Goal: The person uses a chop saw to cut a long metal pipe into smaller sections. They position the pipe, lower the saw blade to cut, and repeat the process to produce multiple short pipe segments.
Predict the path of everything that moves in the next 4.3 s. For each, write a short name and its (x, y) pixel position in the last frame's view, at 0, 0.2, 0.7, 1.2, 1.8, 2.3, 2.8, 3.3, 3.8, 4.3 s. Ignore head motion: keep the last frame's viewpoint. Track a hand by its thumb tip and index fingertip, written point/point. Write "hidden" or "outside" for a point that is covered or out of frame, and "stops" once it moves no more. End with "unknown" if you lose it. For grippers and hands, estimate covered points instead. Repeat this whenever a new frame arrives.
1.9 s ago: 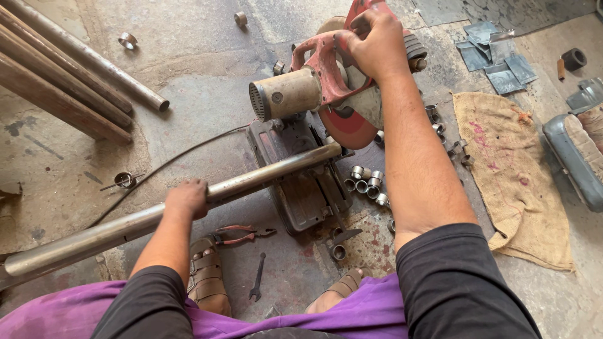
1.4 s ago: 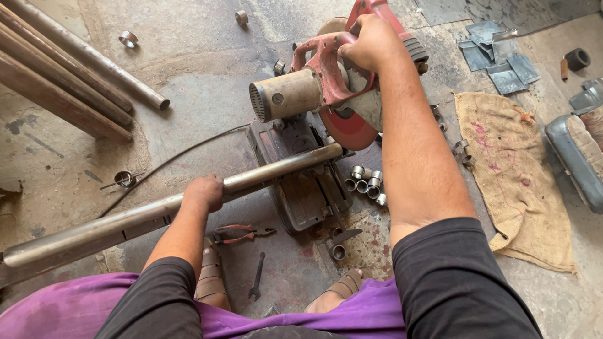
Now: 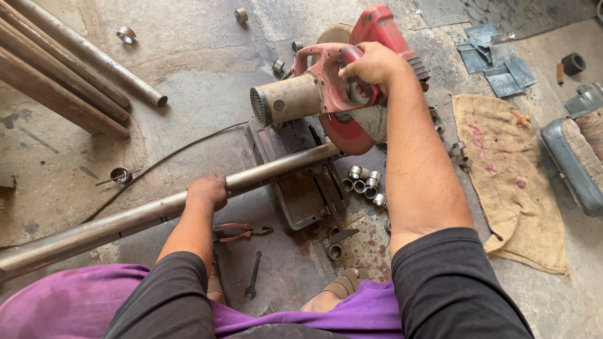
red chop saw: (329, 96) (329, 97) (328, 100) (330, 104) (330, 103) (329, 104) (331, 105) (332, 107) stops
left hand: (230, 193)/(220, 182) (230, 194)/(221, 184) (230, 191)/(220, 181) (230, 191)/(220, 180) (229, 191)/(221, 178) stops
right hand: (342, 76)/(346, 59) (343, 77)/(349, 74) (345, 87)/(349, 82) (344, 97)/(347, 89) (344, 94)/(348, 87) (343, 94)/(347, 88) (345, 95)/(348, 88) (345, 96)/(350, 89) stops

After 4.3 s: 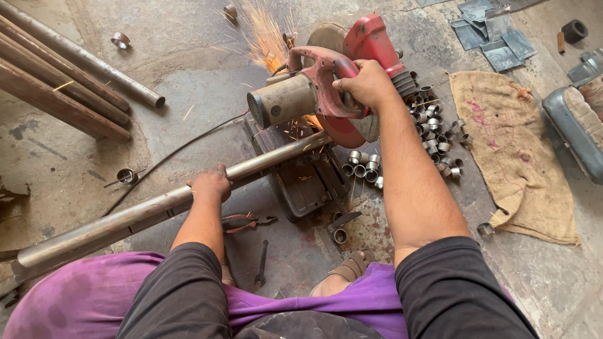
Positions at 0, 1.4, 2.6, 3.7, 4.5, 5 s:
red chop saw: (323, 95) (326, 103) (326, 110) (327, 114) stops
right hand: (336, 86)/(340, 77) (340, 99)/(346, 90) (343, 113)/(348, 99) (342, 122)/(347, 106) stops

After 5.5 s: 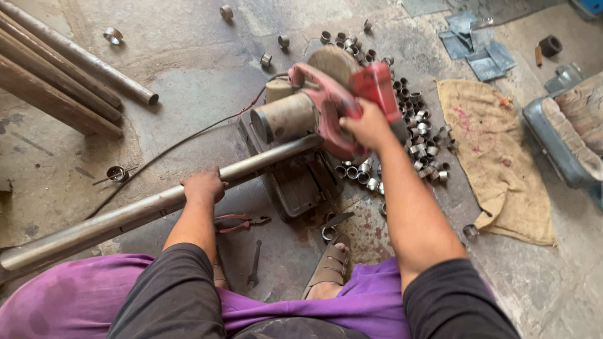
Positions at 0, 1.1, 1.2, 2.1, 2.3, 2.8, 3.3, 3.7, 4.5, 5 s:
long steel pipe: (162, 201) (168, 196) (169, 196) (172, 192) (166, 195) (170, 198) (170, 196) stops
red chop saw: (324, 113) (317, 79) (317, 78) (312, 75) (313, 75) (307, 75) (310, 80) (311, 86) stops
left hand: (227, 185)/(214, 171) (208, 190)/(206, 172) (207, 190)/(204, 174) (212, 190)/(212, 173) (203, 192)/(201, 175) (215, 189)/(211, 173) stops
right hand: (342, 123)/(345, 109) (326, 46)/(330, 43) (327, 46)/(331, 44) (318, 40)/(328, 38) (318, 40)/(326, 38) (317, 41)/(325, 40) (321, 56)/(325, 50) (324, 69)/(325, 64) (326, 79)/(329, 74) (326, 80)/(329, 75)

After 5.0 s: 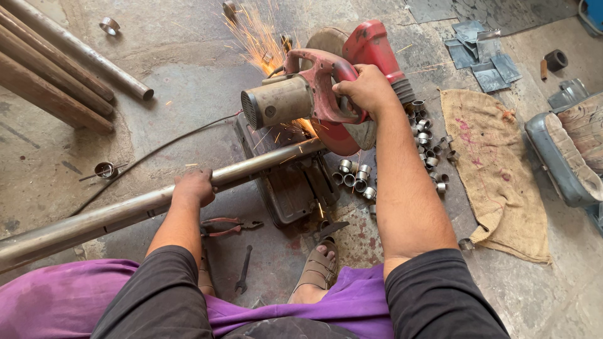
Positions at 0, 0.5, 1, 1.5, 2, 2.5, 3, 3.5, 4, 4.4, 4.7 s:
red chop saw: (319, 99) (319, 100) (319, 101) (320, 102) (322, 109) (322, 109) (321, 112) (320, 115) (321, 117) stops
right hand: (336, 89)/(339, 84) (336, 90)/(340, 85) (335, 91)/(339, 87) (336, 95)/(340, 89) (339, 104)/(343, 97) (338, 108)/(343, 100) (338, 113)/(342, 102) (338, 118)/(342, 106) (338, 123)/(342, 112) (338, 127)/(342, 115) (338, 130)/(342, 117)

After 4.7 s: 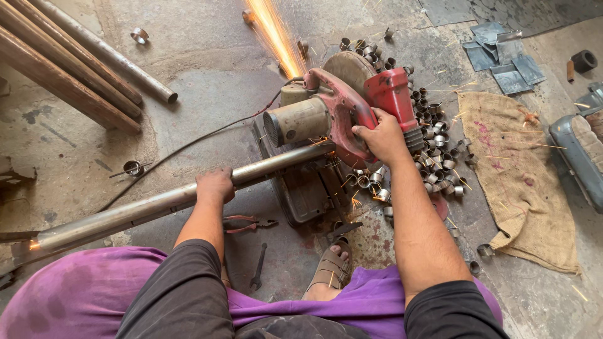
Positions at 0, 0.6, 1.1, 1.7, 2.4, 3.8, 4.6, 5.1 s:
long steel pipe: (187, 194) (185, 195) (185, 196) (186, 196) (184, 188) (200, 183) stops
red chop saw: (336, 120) (336, 121) (335, 123) (340, 130) (346, 79) (338, 76) (338, 83) (338, 88)
left hand: (234, 189)/(228, 175) (232, 189)/(228, 174) (231, 190)/(228, 174) (228, 190)/(232, 175) (222, 184)/(221, 162) (239, 183)/(238, 162) (237, 186)/(234, 163) (234, 183)/(226, 169)
right hand: (354, 129)/(358, 116) (354, 133)/(358, 119) (354, 135)/(358, 121) (357, 146)/(362, 131) (357, 41)/(364, 40) (350, 42)/(353, 39) (351, 55)/(354, 53) (353, 70)/(355, 68)

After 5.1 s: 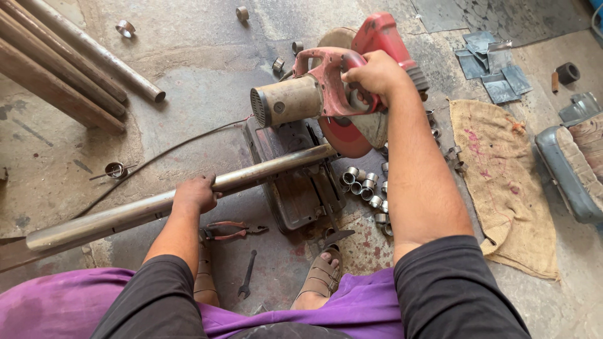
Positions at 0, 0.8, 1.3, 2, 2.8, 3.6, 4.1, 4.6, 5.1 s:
long steel pipe: (182, 197) (193, 191) (194, 191) (194, 190) (192, 193) stops
red chop saw: (330, 97) (332, 105) (333, 104) (333, 104) (334, 110) (334, 116) (334, 118) (334, 122) (334, 124)
right hand: (346, 79)/(348, 76) (350, 93)/(353, 91) (350, 93)/(353, 92) (351, 94)/(355, 93) (350, 102)/(354, 99) (352, 113)/(355, 106) (351, 118)/(355, 110) (353, 126)/(357, 114) (352, 130)/(357, 117)

